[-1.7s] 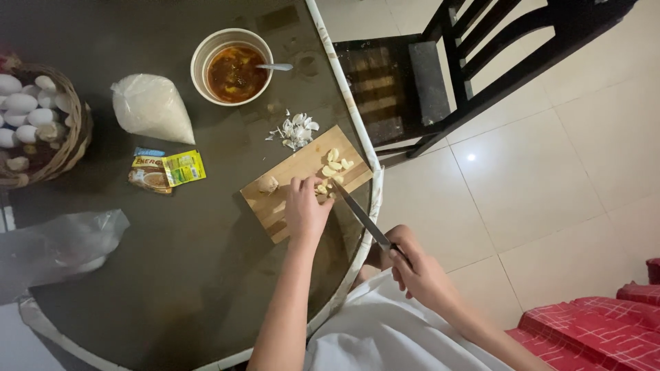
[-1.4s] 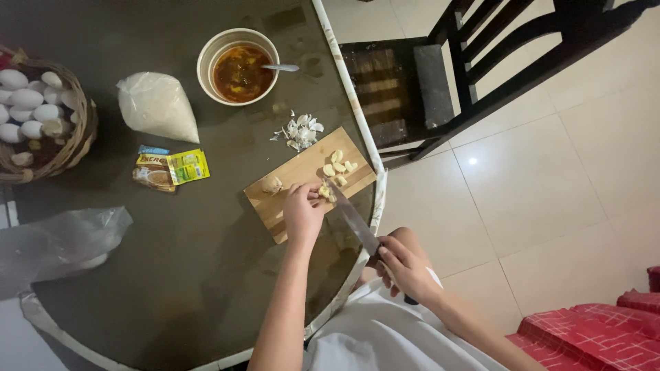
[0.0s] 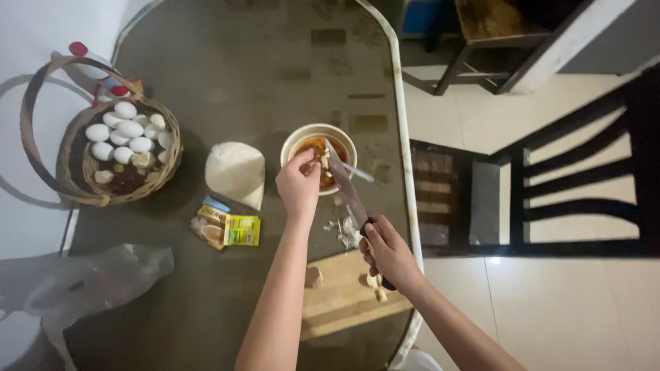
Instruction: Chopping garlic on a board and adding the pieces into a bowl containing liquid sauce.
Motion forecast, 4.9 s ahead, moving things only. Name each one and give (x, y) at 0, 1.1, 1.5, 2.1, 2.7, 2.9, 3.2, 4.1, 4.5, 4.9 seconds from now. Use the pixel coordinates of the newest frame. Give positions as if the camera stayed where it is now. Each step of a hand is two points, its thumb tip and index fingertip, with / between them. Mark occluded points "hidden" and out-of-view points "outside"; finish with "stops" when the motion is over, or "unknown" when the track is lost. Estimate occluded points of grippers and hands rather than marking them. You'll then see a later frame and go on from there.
black-handled kitchen knife: (359, 213) (395, 219) (426, 287) (405, 331) (398, 329) (398, 332) (399, 335) (401, 339) (399, 334) (401, 333)
peeled garlic clove: hidden hidden (365, 266) (370, 277) stops
left hand: (318, 163)/(311, 150) (353, 233)/(352, 222) (360, 276)/(364, 260) (364, 285)/(365, 276) (367, 285)/(365, 279) stops
right hand: (369, 227)/(360, 223) (408, 246)/(404, 239) (433, 315)/(428, 301) (421, 368)/(417, 341) outside/(409, 342) outside/(409, 344) outside/(406, 347) outside/(411, 353) outside/(407, 343) outside/(412, 349)

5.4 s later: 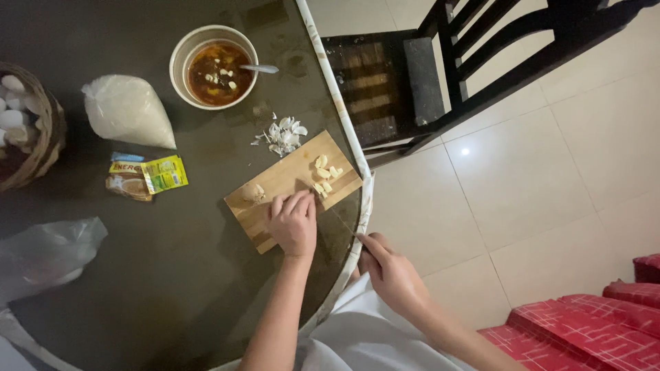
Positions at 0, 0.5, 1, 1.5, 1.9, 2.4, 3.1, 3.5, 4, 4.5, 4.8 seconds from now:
black-handled kitchen knife: (349, 228) (350, 234) (343, 232) (349, 237) (347, 236) (349, 236) (340, 230) (349, 226) (363, 231) stops
left hand: (310, 197)/(310, 196) (308, 200)/(307, 198) (309, 202)/(309, 199) (308, 201)/(307, 199) (307, 202)/(307, 199) (303, 202)/(304, 199) (302, 201)/(302, 199) (314, 203)/(304, 202) (293, 192)/(293, 185) (306, 195)/(302, 179) (312, 202)/(304, 181)
right hand: (368, 256)/(360, 234) (374, 268)/(365, 242) (358, 256)/(352, 237) (374, 271)/(365, 244) (364, 263)/(357, 242) (371, 266)/(363, 242) (357, 255)/(352, 237) (372, 258)/(362, 233) (388, 264)/(380, 241) (385, 254)/(379, 238) (381, 255)/(375, 238)

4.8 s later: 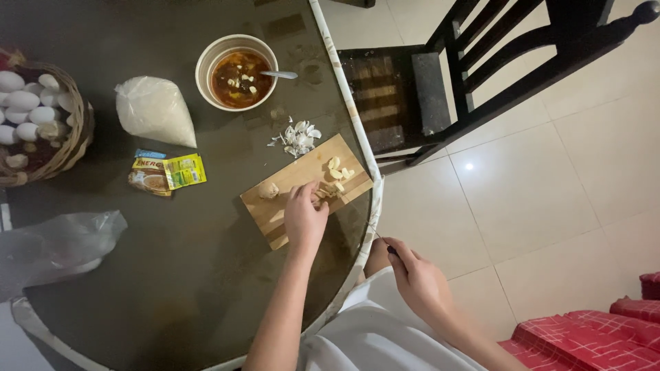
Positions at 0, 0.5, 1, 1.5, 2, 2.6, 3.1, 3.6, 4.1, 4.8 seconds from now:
black-handled kitchen knife: (373, 233) (364, 227) (346, 234) (332, 192) (297, 112) (295, 125) (308, 118) (349, 144) (399, 175) (362, 212)
peeled garlic clove: (325, 191) (326, 192) (319, 191) (297, 143) (255, 60) (227, 70) stops
peeled garlic clove: hidden hidden hidden hidden hidden hidden hidden (331, 171) (332, 167) (317, 172)
left hand: (324, 204)/(317, 183) (323, 205)/(318, 184) (315, 200)/(312, 184) (293, 157)/(285, 137) (271, 75)/(238, 49) (252, 70)/(213, 59) (244, 96)/(237, 97) (251, 96)/(236, 92) (330, 172)/(336, 157) (313, 179)/(312, 170)
right hand: (391, 257)/(386, 240) (382, 245)/(373, 237) (362, 241)/(354, 234) (351, 197)/(340, 192) (313, 113)/(305, 114) (311, 125)/(302, 129) (322, 124)/(315, 124) (365, 153)/(356, 149) (413, 184)/(402, 178) (376, 237)/(370, 214)

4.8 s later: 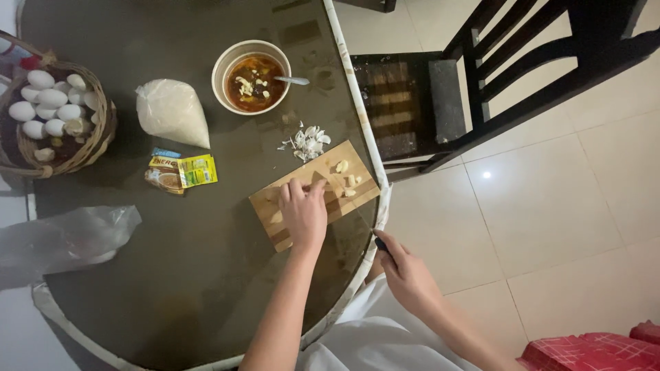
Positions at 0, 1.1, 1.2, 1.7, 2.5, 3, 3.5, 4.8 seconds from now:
black-handled kitchen knife: (370, 228) (365, 230) (365, 231) (355, 232) (353, 233) (358, 238) (353, 235) (360, 230)
left hand: (323, 192)/(322, 183) (324, 194)/(322, 192) (323, 194)/(321, 191) (321, 194)/(320, 191) (319, 193)/(317, 192) (320, 191)/(318, 192) (319, 195)/(316, 194) (320, 191)/(308, 186)
right hand: (383, 254)/(378, 230) (383, 261)/(377, 239) (384, 262)/(377, 241) (369, 255)/(364, 235) (366, 259)/(361, 241) (373, 266)/(367, 245) (368, 261)/(364, 242) (376, 262)/(371, 238)

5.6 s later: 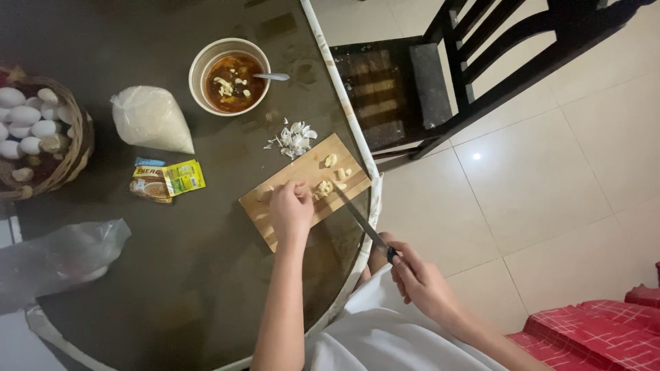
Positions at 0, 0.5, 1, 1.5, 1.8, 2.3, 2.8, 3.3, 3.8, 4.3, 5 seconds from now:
black-handled kitchen knife: (374, 235) (360, 232) (340, 229) (309, 161) (295, 118) (296, 112) (301, 110) (311, 127) (370, 161) (368, 205) (362, 205)
peeled garlic clove: (323, 189) (316, 191) (307, 186) (270, 115) (249, 78) (238, 84) (233, 86) hidden hidden hidden hidden
peeled garlic clove: (331, 160) (331, 160) (331, 160) (331, 160) (331, 160) (331, 160) (331, 160) (331, 160) (329, 153) (319, 170) (317, 172)
left hand: (307, 193)/(302, 185) (309, 202)/(307, 184) (307, 193)/(301, 177) (271, 124)/(261, 108) (256, 90)/(241, 74) (247, 77)/(239, 71) (239, 89)/(227, 80) (240, 100)/(225, 85) (339, 161)/(324, 150) (322, 188)/(314, 172) (317, 178)/(313, 171)
right hand: (396, 259)/(385, 247) (378, 243)/(366, 239) (360, 238)/(349, 235) (329, 167)/(319, 163) (311, 122)/(305, 125) (312, 112)/(304, 114) (317, 114)/(311, 116) (330, 132)/(323, 132) (389, 174)/(379, 171) (392, 223)/(385, 212) (381, 229)/(377, 214)

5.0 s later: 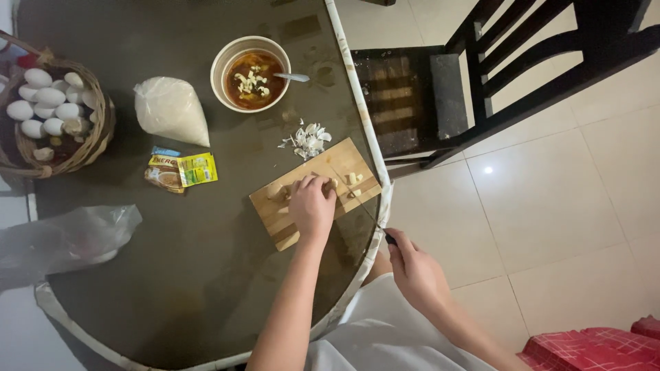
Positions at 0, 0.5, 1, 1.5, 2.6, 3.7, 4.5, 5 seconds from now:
black-handled kitchen knife: (374, 222) (378, 221) (371, 226) (371, 227) (371, 234) (366, 234) stops
left hand: (330, 189)/(326, 182) (328, 199)/(320, 186) (324, 194)/(322, 190) (325, 196)/(321, 191) (323, 194)/(320, 192) stops
right hand: (392, 248)/(388, 231) (392, 246)/(393, 230) (390, 250)/(384, 234) (390, 251)/(384, 233) (392, 259)/(384, 239) (382, 257)/(378, 240) (383, 260)/(378, 241) (380, 255)/(377, 234)

